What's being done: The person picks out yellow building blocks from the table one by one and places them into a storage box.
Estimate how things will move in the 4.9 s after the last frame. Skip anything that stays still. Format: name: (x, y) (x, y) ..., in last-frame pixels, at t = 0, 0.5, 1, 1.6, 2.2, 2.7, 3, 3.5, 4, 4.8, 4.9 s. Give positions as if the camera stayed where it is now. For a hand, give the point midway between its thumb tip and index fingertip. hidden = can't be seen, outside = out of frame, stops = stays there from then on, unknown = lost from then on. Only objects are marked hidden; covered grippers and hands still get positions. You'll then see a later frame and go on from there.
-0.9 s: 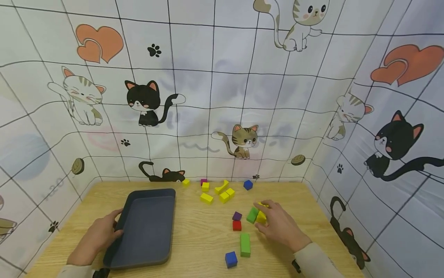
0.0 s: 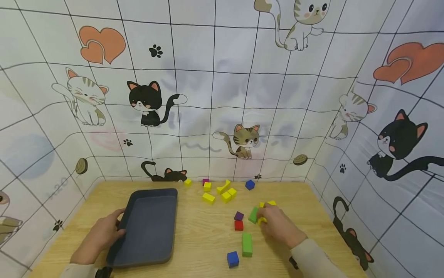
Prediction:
yellow half-round block: (262, 221) (253, 217) (218, 221) (166, 233) (159, 242) (152, 250) stops
right hand: (262, 223) (252, 220) (219, 224) (169, 235) (148, 254) (150, 243) (162, 228) (184, 207) (198, 200) (205, 202) (205, 202)

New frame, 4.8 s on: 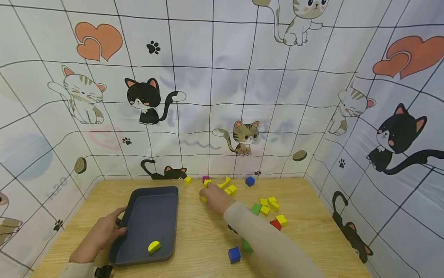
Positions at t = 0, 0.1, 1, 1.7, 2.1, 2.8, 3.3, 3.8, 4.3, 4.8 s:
yellow rectangular block: (203, 199) (203, 199) (186, 198) (153, 219) (140, 234) (138, 238) (143, 236) stops
right hand: (205, 200) (206, 200) (188, 199) (156, 221) (141, 236) (138, 240) (151, 216) (173, 191) (184, 187) (186, 188)

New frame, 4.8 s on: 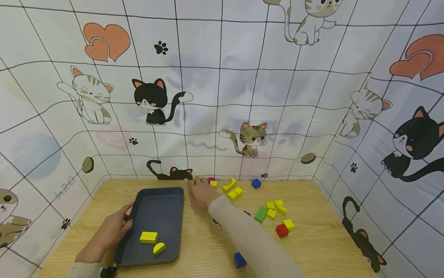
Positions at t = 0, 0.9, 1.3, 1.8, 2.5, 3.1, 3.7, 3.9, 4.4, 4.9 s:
small yellow cube: hidden (198, 198) (202, 202) (201, 203) (184, 204) (166, 216) (161, 227) (161, 227) (161, 229) (165, 227)
right hand: (192, 189) (201, 200) (204, 204) (202, 205) (186, 206) (168, 218) (161, 231) (162, 232) (161, 232) (161, 228)

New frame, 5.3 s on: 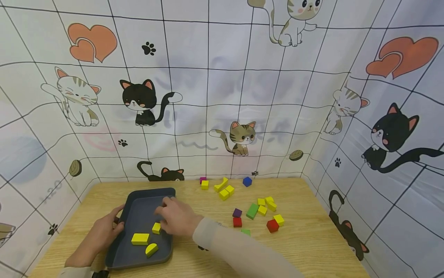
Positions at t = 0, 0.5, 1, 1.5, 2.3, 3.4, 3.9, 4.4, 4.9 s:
yellow cube: (205, 185) (205, 185) hidden hidden (204, 196) (188, 200) (177, 201) (167, 204) (157, 213)
right hand: (160, 219) (180, 203) (194, 193) (201, 191) (205, 198) (188, 202) (176, 203) (167, 206) (157, 214)

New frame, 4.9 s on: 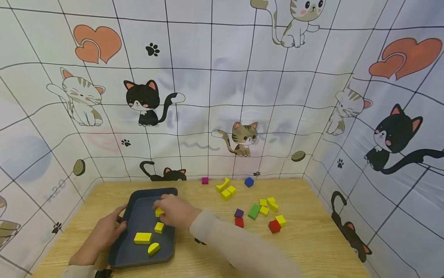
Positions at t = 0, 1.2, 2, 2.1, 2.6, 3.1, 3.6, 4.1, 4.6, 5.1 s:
yellow cube: (160, 212) (148, 225) stops
right hand: (159, 214) (147, 226) (167, 210) (171, 208) (191, 197) (212, 189) (222, 186) (222, 185) (221, 187) (219, 188)

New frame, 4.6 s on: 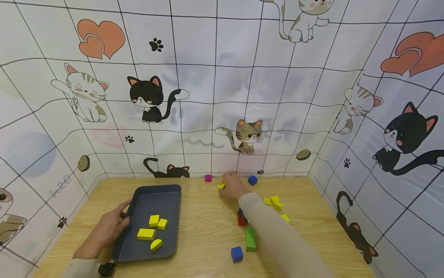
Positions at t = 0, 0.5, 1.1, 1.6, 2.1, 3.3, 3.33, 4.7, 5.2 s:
yellow arch block: (222, 186) (221, 186) (212, 188) (204, 194) (194, 199) (169, 222) stops
right hand: (224, 185) (223, 186) (214, 189) (204, 194) (194, 200) (169, 221) (169, 221) (176, 211) (195, 200)

